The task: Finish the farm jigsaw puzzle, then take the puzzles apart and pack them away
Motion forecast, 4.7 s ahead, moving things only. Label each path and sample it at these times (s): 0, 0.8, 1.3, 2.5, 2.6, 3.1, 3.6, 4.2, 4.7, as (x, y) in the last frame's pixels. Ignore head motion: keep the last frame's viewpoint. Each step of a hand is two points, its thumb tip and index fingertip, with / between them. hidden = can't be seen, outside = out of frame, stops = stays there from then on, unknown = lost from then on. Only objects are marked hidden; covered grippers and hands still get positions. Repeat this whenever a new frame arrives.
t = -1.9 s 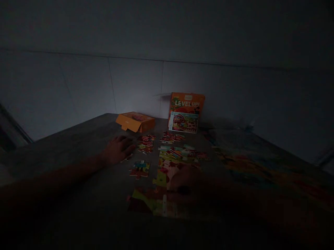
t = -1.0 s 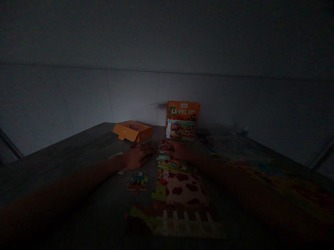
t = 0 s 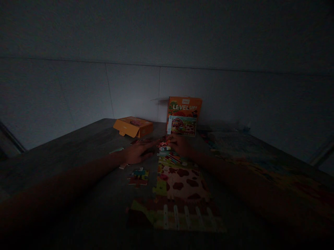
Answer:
puzzle piece with farmer's face: (165, 147) (164, 147) (153, 151) (148, 159) (148, 159) (148, 159) (146, 159) (148, 161) (148, 163)
left hand: (152, 153)/(160, 140) (152, 154)/(158, 146) (154, 151)/(153, 151) (150, 168)/(148, 168) (150, 167)/(148, 168) (149, 167)/(147, 168) (147, 168)/(145, 170) (150, 172)/(152, 167) (150, 170)/(153, 162)
right hand: (168, 144)/(167, 141) (171, 148)/(164, 141) (164, 154)/(159, 146) (163, 163)/(159, 158) stops

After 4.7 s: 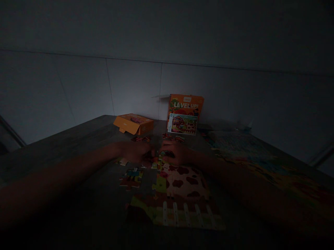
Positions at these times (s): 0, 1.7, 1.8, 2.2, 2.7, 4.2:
puzzle piece with blue overalls: (131, 178) (131, 178) (131, 178) (131, 178) (131, 178) (127, 185)
puzzle piece with farmer's face: (148, 160) (149, 169) (149, 169) (148, 170) stops
left hand: (150, 167)/(153, 159) (146, 176)/(149, 169) (146, 175)/(150, 169) (146, 175)/(148, 171) (142, 161)/(153, 161) (122, 183)/(130, 175)

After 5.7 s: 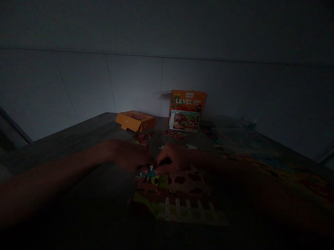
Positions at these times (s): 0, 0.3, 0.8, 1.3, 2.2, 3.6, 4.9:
left hand: (144, 169)/(146, 172) (145, 174)/(148, 176) (143, 176)/(143, 172) (144, 178)/(142, 170) (137, 180)/(142, 169) (138, 180)/(142, 169) (141, 180)/(141, 170)
right hand: (156, 174)/(166, 172) (155, 185)/(166, 176) (154, 185)/(166, 175) (154, 185)/(164, 175) (158, 181)/(169, 171) (157, 180)/(169, 172) (156, 176)/(166, 172)

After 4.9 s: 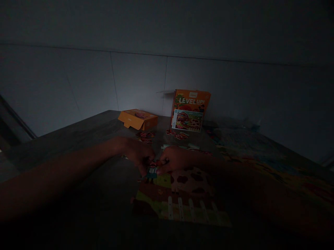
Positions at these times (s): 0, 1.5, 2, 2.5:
left hand: (143, 177)/(143, 168) (142, 196)/(154, 178) (137, 193)/(156, 176) (144, 207)/(181, 190)
right hand: (157, 175)/(168, 171) (158, 179)/(168, 175) (184, 223)/(186, 203) (190, 181)/(193, 167)

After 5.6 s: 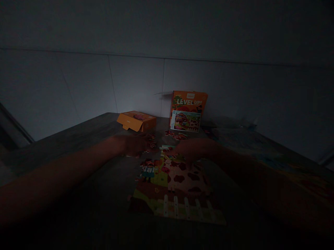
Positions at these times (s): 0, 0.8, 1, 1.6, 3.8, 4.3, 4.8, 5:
pale green puzzle piece: hidden hidden hidden hidden (188, 146) (166, 142) (160, 143) (158, 145)
right hand: (191, 167)/(167, 154) (189, 171)/(187, 160) (187, 171)/(177, 157) (186, 168)/(178, 155) (190, 157)/(189, 147) (166, 147)/(165, 144) (163, 147)/(157, 139) (163, 147)/(158, 141)

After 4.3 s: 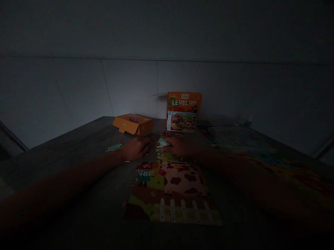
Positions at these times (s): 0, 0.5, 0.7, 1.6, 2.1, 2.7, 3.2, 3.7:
pale green puzzle piece: (163, 143) (158, 145) (156, 147) (157, 146) (175, 129) (167, 156) (169, 158) (170, 158)
left hand: (151, 146)/(153, 145) (149, 143)/(151, 141) (153, 146)/(158, 142) (153, 145)/(155, 145) (160, 155)/(160, 153) (151, 143)/(151, 143) (146, 136)/(145, 136) (123, 155)/(117, 146)
right hand: (164, 149)/(163, 146) (161, 148)/(155, 141) (160, 149)/(155, 143) (160, 150)/(157, 144) (174, 130)/(170, 135) (163, 149)/(163, 150) (163, 149)/(171, 155) (164, 149)/(170, 155)

